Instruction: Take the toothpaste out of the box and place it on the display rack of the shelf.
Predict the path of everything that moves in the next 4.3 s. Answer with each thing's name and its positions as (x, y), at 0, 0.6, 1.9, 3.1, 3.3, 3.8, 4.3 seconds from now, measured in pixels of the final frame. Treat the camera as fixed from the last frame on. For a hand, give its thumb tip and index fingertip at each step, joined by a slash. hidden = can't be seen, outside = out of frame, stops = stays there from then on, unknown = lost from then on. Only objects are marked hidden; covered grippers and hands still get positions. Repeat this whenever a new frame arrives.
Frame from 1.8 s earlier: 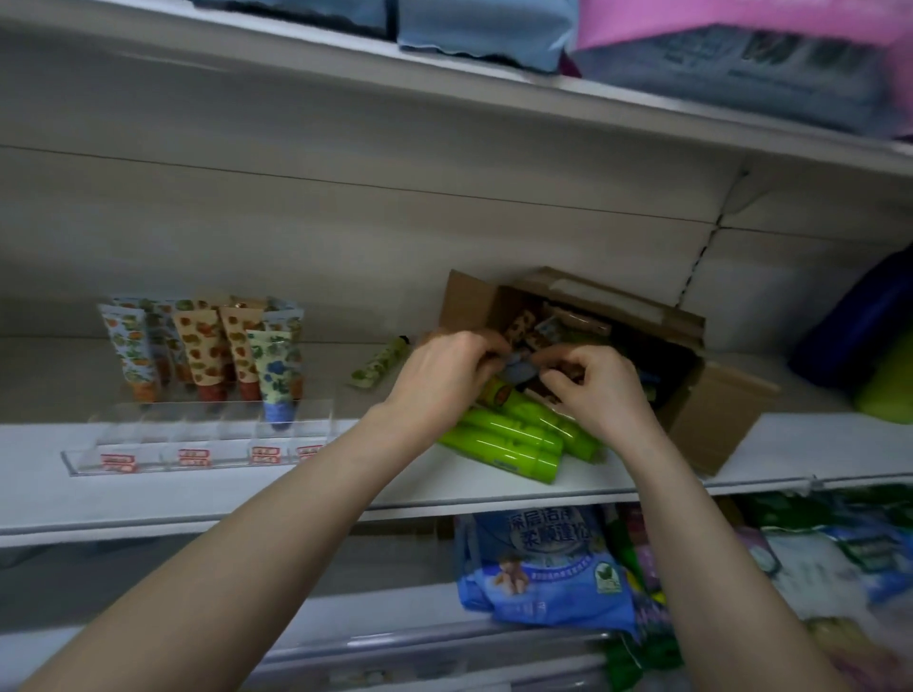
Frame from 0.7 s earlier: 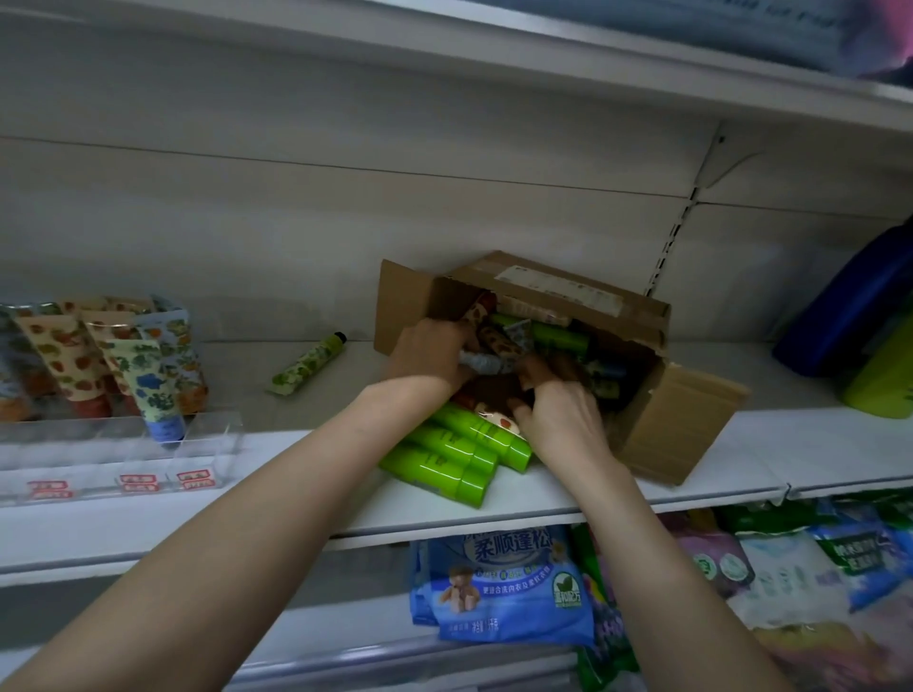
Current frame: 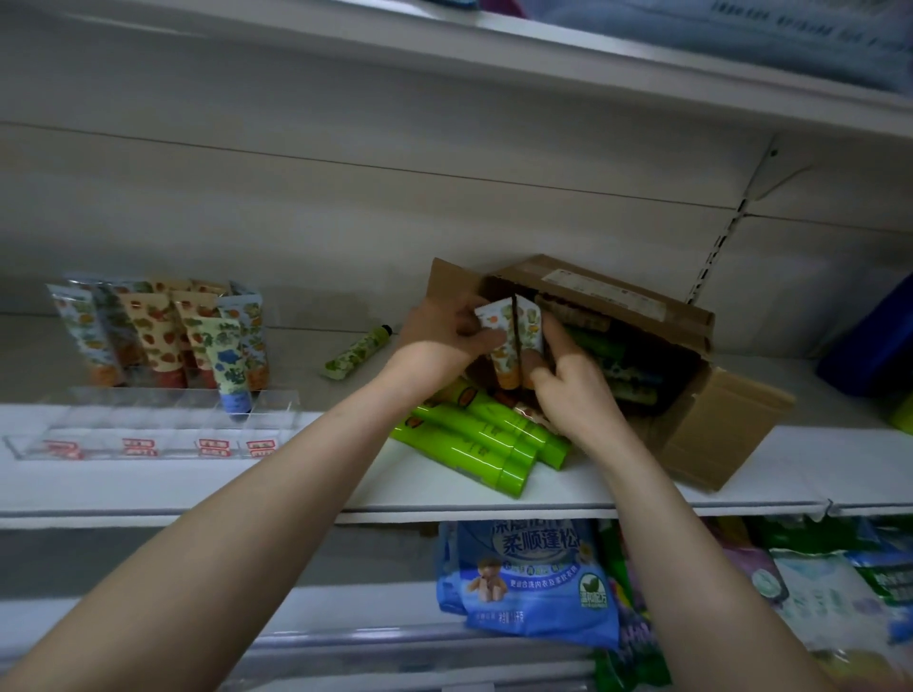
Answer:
light blue tube with orange fruit print: (501, 342) (429, 331) (17, 344) (54, 337) (61, 338) (64, 363) hidden
light blue tube with orange fruit print: (529, 335) (460, 353) (105, 338) (121, 341) stops
left hand: (503, 336)/(491, 315) (417, 303)/(420, 297) outside outside (8, 305)/(1, 284) (17, 319)/(21, 300) (80, 276)/(96, 262)
right hand: (525, 348)/(521, 306) (451, 320)/(443, 312) (49, 286)/(63, 283) (84, 279)/(92, 278) (86, 280)/(91, 279) (101, 297)/(101, 295) (170, 294)/(161, 277)

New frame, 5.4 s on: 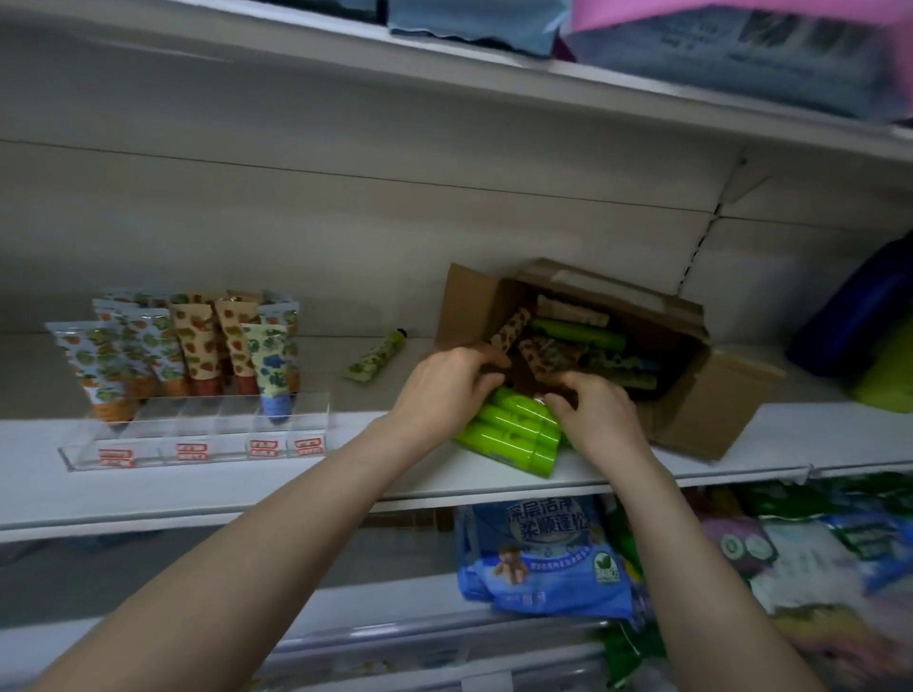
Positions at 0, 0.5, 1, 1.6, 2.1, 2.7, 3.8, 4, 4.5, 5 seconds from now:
beige tube with red fruit print: hidden hidden hidden (539, 348) (466, 320) (291, 308) (51, 324) (55, 322) (103, 331) (181, 338)
light blue tube with orange fruit print: hidden hidden (575, 365) (589, 349) (522, 337) (352, 337) (131, 361) (136, 365) (143, 382) (143, 382)
left hand: (501, 374)/(508, 359) (553, 389)/(557, 390) (563, 393)/(550, 387) (534, 348)/(518, 332) (474, 327)/(471, 321) (273, 304)/(281, 293) outside/(10, 306) (1, 324)/(14, 305) (55, 332)/(65, 313) (64, 318)/(98, 304)
right hand: (547, 392)/(550, 375) (572, 390)/(561, 374) (600, 391)/(596, 367) (590, 364)/(600, 356) (517, 326)/(513, 331) (333, 310)/(336, 295) (100, 330)/(118, 301) (97, 336)/(118, 305) (83, 248)/(82, 257) (156, 285)/(151, 283)

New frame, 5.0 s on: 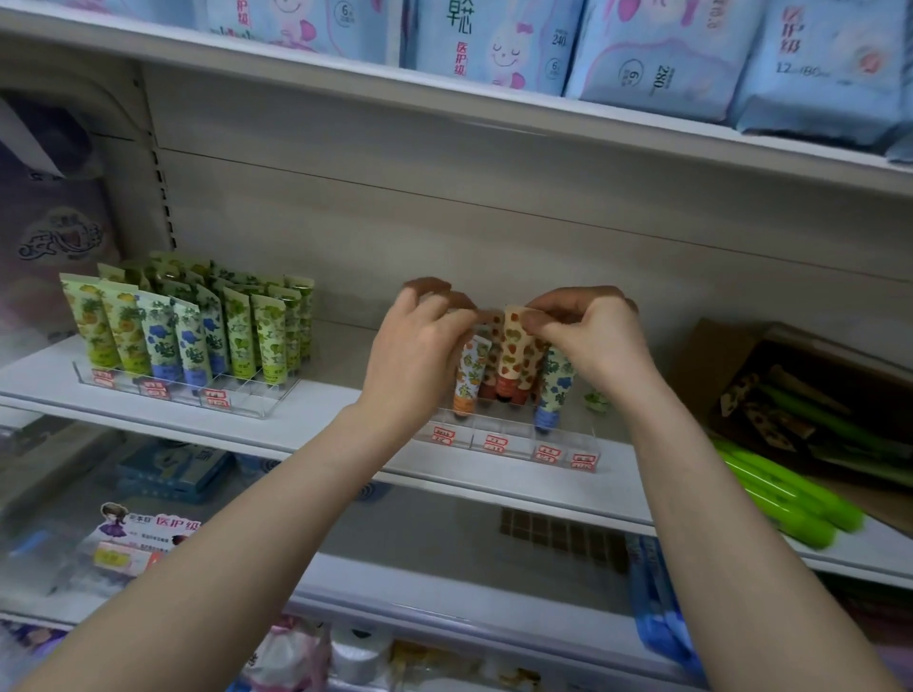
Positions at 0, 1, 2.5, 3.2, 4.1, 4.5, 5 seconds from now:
beige tube with red fruit print: (515, 352) (499, 374) stops
beige tube with red fruit print: hidden hidden hidden hidden (829, 390) (786, 396) (711, 387)
pale green tube with leaf print: hidden hidden hidden hidden (851, 411) (834, 412) (780, 419)
left hand: (460, 326)/(472, 318) (469, 332)/(468, 336) (807, 433)/(810, 414) (785, 436)/(791, 436) (841, 394)/(841, 374) (803, 408)/(787, 368) (709, 370)/(734, 361)
right hand: (526, 311)/(522, 309) (519, 335)/(513, 331) (843, 463)/(835, 438) (871, 479)/(836, 452) (869, 413)/(837, 420) (825, 410)/(810, 393) (766, 383)/(743, 393)

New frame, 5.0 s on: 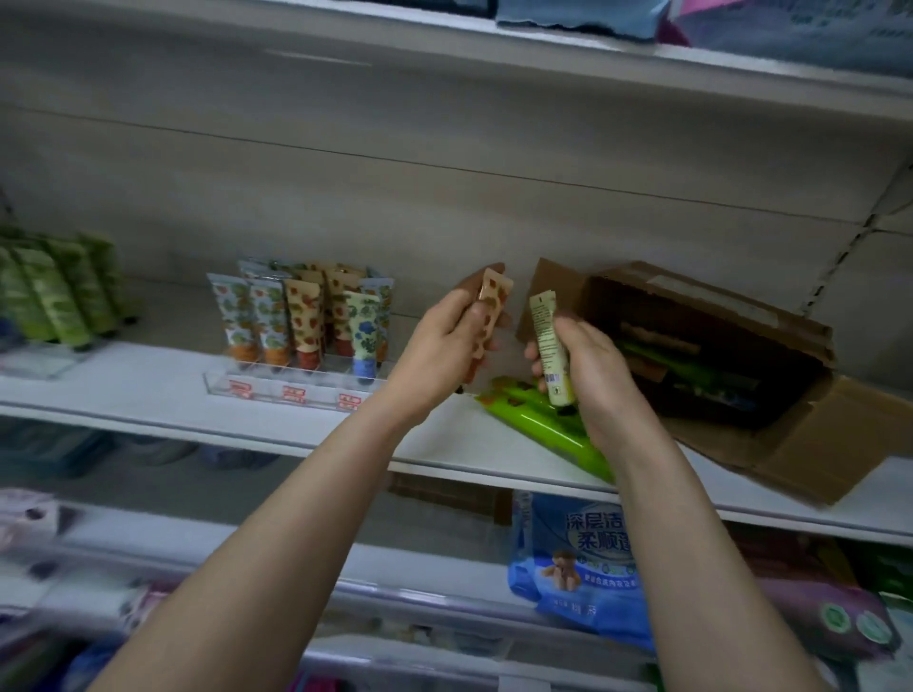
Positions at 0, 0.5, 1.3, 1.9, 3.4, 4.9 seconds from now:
beige tube with red fruit print: (484, 321) (354, 332) (168, 301) outside (98, 300) (329, 325)
pale green tube with leaf print: (552, 351) (422, 348) (209, 323) outside outside outside
left hand: (481, 303)/(504, 292) (335, 304)/(361, 287) (132, 262)/(154, 263) outside (73, 267)/(76, 256) (278, 285)/(287, 276)
right hand: (551, 316)/(529, 327) (413, 300)/(398, 295) (194, 275)/(190, 272) outside (71, 247)/(61, 244) (326, 286)/(327, 279)

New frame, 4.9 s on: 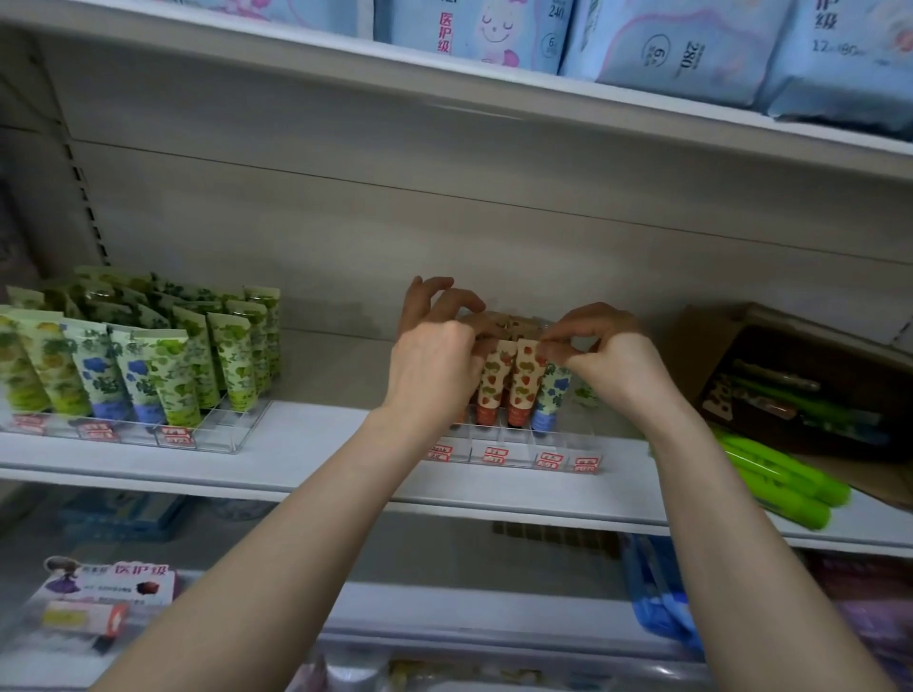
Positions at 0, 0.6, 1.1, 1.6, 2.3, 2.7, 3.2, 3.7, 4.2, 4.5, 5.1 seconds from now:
long lime green tube: (785, 468) (785, 468) (785, 468) (785, 468) (779, 450) (791, 443) (830, 398) (798, 396) (813, 405) (828, 388) (803, 379)
long lime green tube: (756, 474) (756, 474) (756, 474) (756, 474) (877, 468) (857, 461) (897, 427) (851, 431) (814, 414) (815, 382) (736, 347)
left hand: (480, 343)/(487, 334) (496, 339)/(507, 328) (662, 376)/(675, 341) (786, 432)/(793, 398) (746, 460)/(758, 435) (730, 447)/(750, 425) (762, 416)/(772, 382) (757, 432)/(727, 387) (706, 400)/(712, 384) (718, 380)/(704, 267) (678, 344)/(670, 316)
right hand: (539, 346)/(537, 338) (555, 338)/(550, 311) (717, 389)/(702, 363) (834, 439)/(817, 412) (770, 450)/(754, 420) (789, 441)/(776, 434) (810, 396)/(797, 391) (753, 373)/(744, 375) (735, 436)/(730, 416) (738, 409)/(741, 390) (714, 352)/(699, 361)

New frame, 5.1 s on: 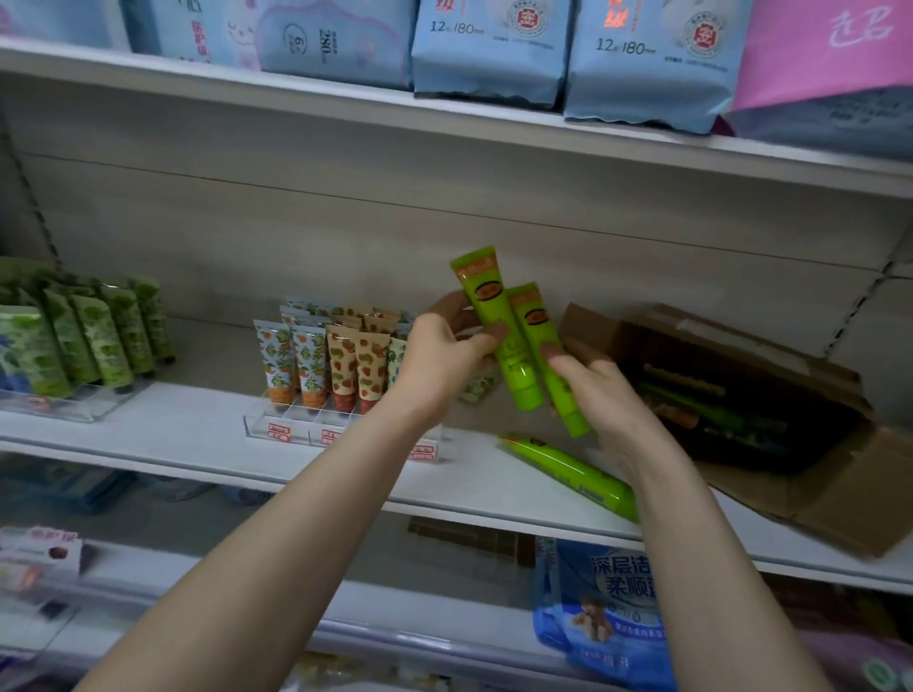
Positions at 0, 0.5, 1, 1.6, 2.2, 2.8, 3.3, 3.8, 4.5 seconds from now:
long lime green tube: (549, 360) (463, 315) (417, 333) (385, 320) stops
long lime green tube: (498, 328) (388, 282) (373, 297) (424, 325) (457, 336) (444, 339) (442, 341) (438, 351) (438, 351)
left hand: (500, 334)/(496, 306) (386, 276)/(386, 244) (357, 287)/(351, 251) (406, 324)/(402, 279) (434, 340)/(430, 296) (383, 342)/(390, 314) (393, 338)/(396, 316) (404, 341)/(405, 319) (498, 395)/(512, 361)
right hand: (542, 343)/(528, 352) (463, 329)/(470, 317) (429, 341)/(432, 337) (465, 272)/(456, 271) (450, 317)/(448, 305) (439, 333)/(440, 321) (439, 338)/(440, 328) (455, 352)/(457, 328) (539, 472)/(543, 439)

